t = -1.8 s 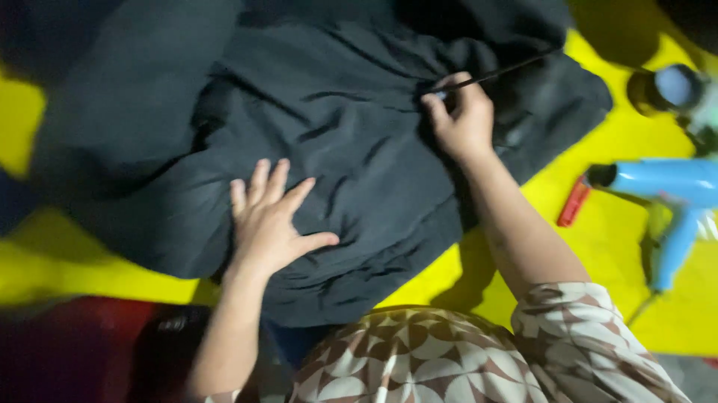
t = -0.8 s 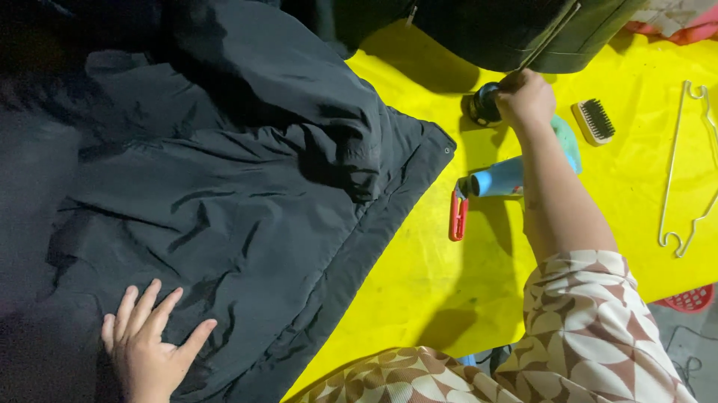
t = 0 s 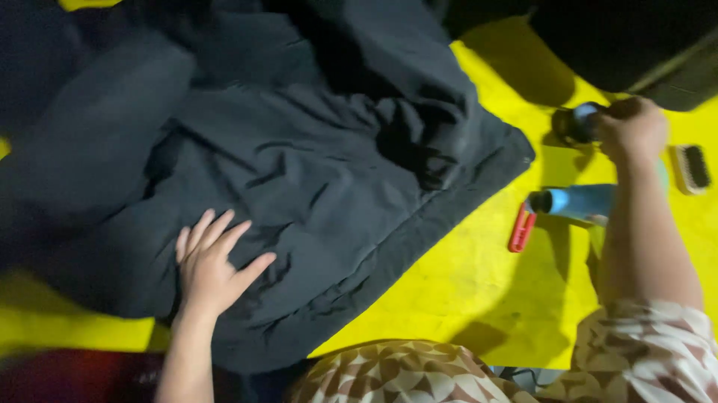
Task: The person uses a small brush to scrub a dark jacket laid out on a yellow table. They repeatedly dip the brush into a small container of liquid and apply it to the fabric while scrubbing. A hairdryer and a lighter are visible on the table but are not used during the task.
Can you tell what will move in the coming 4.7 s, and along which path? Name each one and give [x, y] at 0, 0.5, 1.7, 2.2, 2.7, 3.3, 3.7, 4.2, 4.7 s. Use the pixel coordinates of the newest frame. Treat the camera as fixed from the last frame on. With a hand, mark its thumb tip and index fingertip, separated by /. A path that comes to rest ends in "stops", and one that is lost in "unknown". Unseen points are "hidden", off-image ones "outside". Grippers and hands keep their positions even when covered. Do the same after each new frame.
thin stick brush with a wrapped tip: [642, 85] hidden [345, 166] [413, 114] [494, 125] [436, 124] [370, 189] [368, 200] [389, 172]
dark jacket: [247, 168] [280, 174] [262, 185] [262, 185] [282, 182] [268, 172] stops
left hand: [269, 256]/[249, 226] [294, 198]/[293, 177] [293, 273]/[265, 239] [287, 268]/[262, 235] [328, 262]/[309, 227] [330, 274]/[300, 227] [330, 274]/[300, 227] [330, 275]/[300, 227] [330, 268]/[302, 227]

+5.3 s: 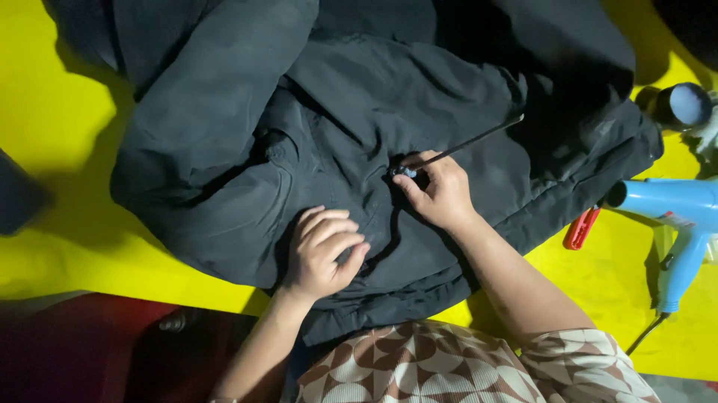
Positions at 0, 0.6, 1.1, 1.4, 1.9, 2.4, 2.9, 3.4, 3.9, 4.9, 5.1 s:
thin stick brush with a wrapped tip: [460, 146] [426, 164] [413, 170] [457, 107] [455, 98] [463, 91] [467, 92] [437, 132] [420, 130] [432, 165] [472, 105]
left hand: [370, 248]/[366, 241] [365, 252]/[354, 241] [366, 253]/[352, 244] [366, 253]/[353, 245] [364, 256]/[355, 250] [364, 255]/[354, 252] [366, 256]/[357, 251] [366, 227]/[360, 199] [371, 244]/[362, 194] [376, 246]/[356, 191] [376, 246]/[355, 191]
right hand: [394, 176]/[403, 163] [385, 187]/[399, 173] [370, 209]/[379, 196] [397, 154]/[413, 147] [404, 148]/[418, 141] [416, 140]/[425, 133] [416, 135]/[431, 118] [420, 167]/[429, 144] [421, 167]/[421, 142] [392, 183]/[401, 180] [415, 142]/[431, 138]

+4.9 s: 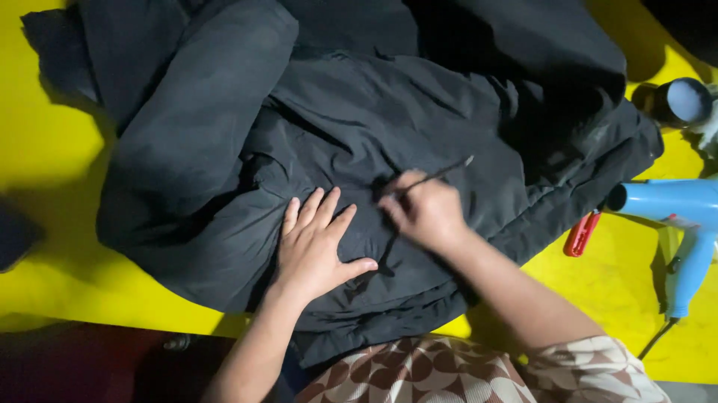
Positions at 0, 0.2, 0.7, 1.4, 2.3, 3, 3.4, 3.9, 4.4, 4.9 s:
thin stick brush with a wrapped tip: [426, 178] [464, 115] [462, 135] [471, 131] [427, 190] [458, 130] [427, 200] [497, 120] [492, 124] [588, 71]
dark jacket: [342, 146] [342, 146] [342, 146] [342, 146] [342, 146] [342, 146] [342, 146] [342, 146] [334, 154] [307, 172]
left hand: [373, 265]/[351, 208] [373, 265]/[349, 209] [373, 265]/[349, 209] [372, 267]/[349, 211] [372, 267]/[349, 210] [370, 264]/[349, 208] [370, 250]/[350, 211] [368, 249]/[350, 214] [402, 174]/[405, 143] [356, 199]/[343, 156]
right hand: [387, 199]/[396, 195] [409, 155]/[425, 151] [412, 162]/[426, 157] [418, 162]/[428, 154] [380, 203]/[394, 200] [411, 162]/[430, 146] [382, 210]/[389, 200] [429, 142]/[446, 134] [418, 170]/[424, 153] [506, 80]/[523, 70]

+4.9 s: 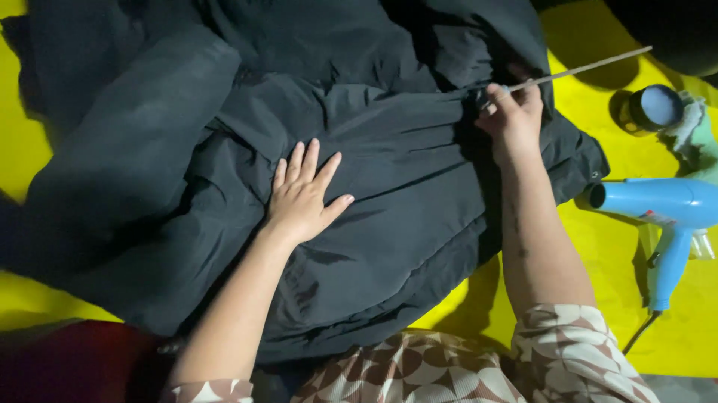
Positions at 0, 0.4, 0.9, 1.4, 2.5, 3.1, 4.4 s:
thin stick brush with a wrapped tip: [567, 74] [441, 124] [495, 104] [469, 93] [425, 122] [403, 112] [395, 130]
left hand: [350, 194]/[337, 153] [373, 179]/[366, 140] [379, 184]/[358, 130] [376, 189]/[354, 131] [375, 189]/[355, 132] [373, 190]/[354, 132] [368, 178]/[359, 140]
right hand: [491, 82]/[507, 73] [375, 160]/[388, 148] [446, 135]/[460, 124] [427, 139]/[439, 129] [387, 158]/[397, 148] [373, 151]/[379, 140] [364, 155]/[377, 146]

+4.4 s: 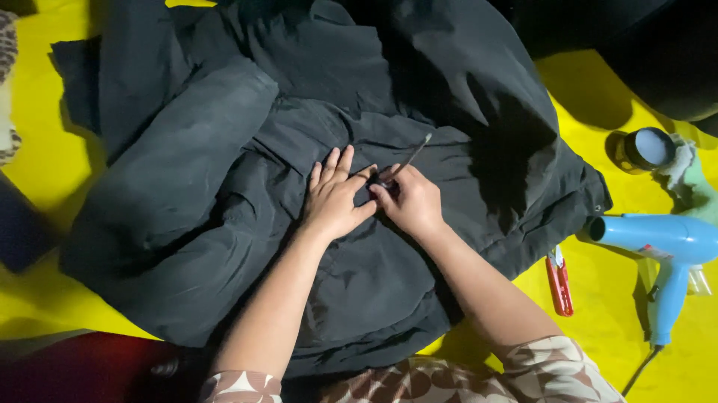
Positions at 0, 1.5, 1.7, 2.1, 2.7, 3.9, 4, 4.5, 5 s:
thin stick brush with a wrapped tip: [406, 162] [430, 150] [510, 131] [416, 157] [445, 166] [501, 144] [500, 147] [495, 161] [456, 176]
right hand: [377, 183]/[389, 176] [393, 181]/[405, 171] [446, 159]/[458, 154] [376, 190]/[389, 181] [392, 191]/[403, 181] [450, 161]/[458, 155] [439, 165]/[448, 156] [443, 169]/[450, 158] [410, 184]/[415, 175]

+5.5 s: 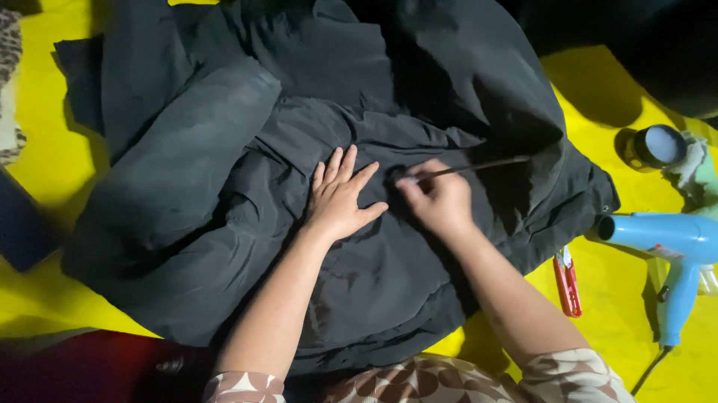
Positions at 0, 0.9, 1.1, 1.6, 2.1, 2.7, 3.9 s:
thin stick brush with a wrapped tip: [462, 169] [440, 160] [530, 138] [499, 145] [567, 249] [597, 285] [597, 285]
blue hairdryer: [676, 246] [676, 246] [676, 246] [676, 246] [676, 246] [683, 241] [675, 225]
left hand: [384, 206]/[374, 165] [370, 190]/[375, 166] [373, 193]/[375, 165] [382, 197]/[375, 167] [390, 199]/[377, 166] [396, 267]/[384, 222] [392, 286]/[374, 245]
right hand: [404, 183]/[411, 173] [400, 183]/[411, 175] [465, 161]/[476, 153] [472, 150]/[483, 142] [532, 274]/[573, 252] [654, 304]/[706, 307] [672, 287]/outside

